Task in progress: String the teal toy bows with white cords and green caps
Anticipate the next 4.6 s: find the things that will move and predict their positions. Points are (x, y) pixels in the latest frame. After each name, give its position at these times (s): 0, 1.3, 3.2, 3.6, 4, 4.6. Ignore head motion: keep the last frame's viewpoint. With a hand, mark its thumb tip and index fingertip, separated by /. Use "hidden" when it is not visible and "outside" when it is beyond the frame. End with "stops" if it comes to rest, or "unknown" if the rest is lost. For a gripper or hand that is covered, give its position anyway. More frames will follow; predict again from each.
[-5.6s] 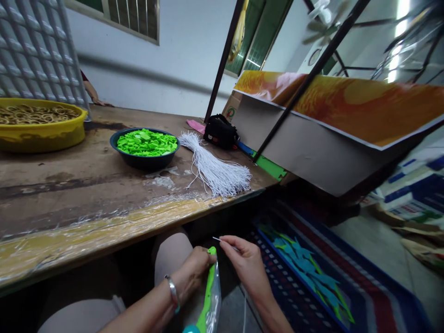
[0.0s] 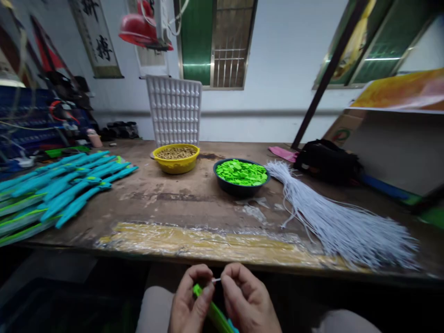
teal and green toy bow: (219, 316) (244, 311) hidden outside outside outside
white cord: (216, 279) (231, 298) (254, 251) outside outside outside
left hand: (208, 287)/(208, 277) (232, 304)/(226, 299) unknown
right hand: (224, 272)/(222, 285) (239, 302)/(240, 307) (253, 247)/(257, 265) (257, 288)/(263, 298) (256, 293)/(264, 291) (263, 300)/(269, 308)

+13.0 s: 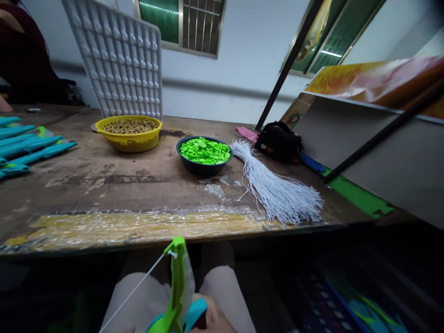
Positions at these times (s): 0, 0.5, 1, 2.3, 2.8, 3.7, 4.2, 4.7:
teal and green toy bow: (182, 310) hidden hidden (168, 310) (170, 306) (170, 303) (173, 301) (175, 311)
white cord: (135, 290) hidden hidden outside outside outside outside outside
small green plastic cap: hidden hidden hidden (179, 319) (177, 308) (178, 305) (185, 297) (189, 321)
right hand: outside (215, 155)/(217, 154) unknown

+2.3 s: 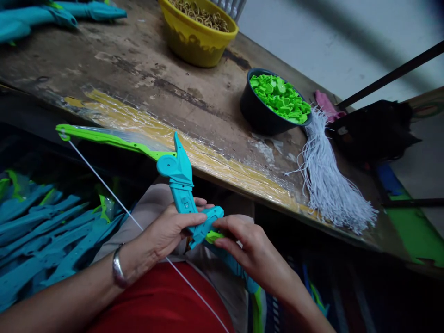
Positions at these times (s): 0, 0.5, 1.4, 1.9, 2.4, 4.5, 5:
teal and green toy bow: (201, 225) (204, 223) (204, 221) (206, 221) (207, 229) hidden (216, 221)
white cord: (149, 236) (149, 237) (150, 237) (152, 241) (148, 236) hidden (206, 266)
small green plastic cap: (213, 237) (213, 229) (214, 228) (219, 224) (220, 242) hidden hidden
small green plastic cap: hidden hidden hidden hidden hidden (219, 217) (232, 225)
left hand: (210, 217)/(206, 204) (210, 230)/(207, 206) (214, 233)/(207, 207) (217, 231)/(206, 209) (218, 250)/(214, 230) unknown
right hand: (216, 237)/(211, 236) (216, 223)/(217, 226) (220, 223)/(217, 225) (218, 224)/(227, 197) (222, 240)/(224, 233) (225, 215)/(218, 215) (239, 219)/(232, 217)

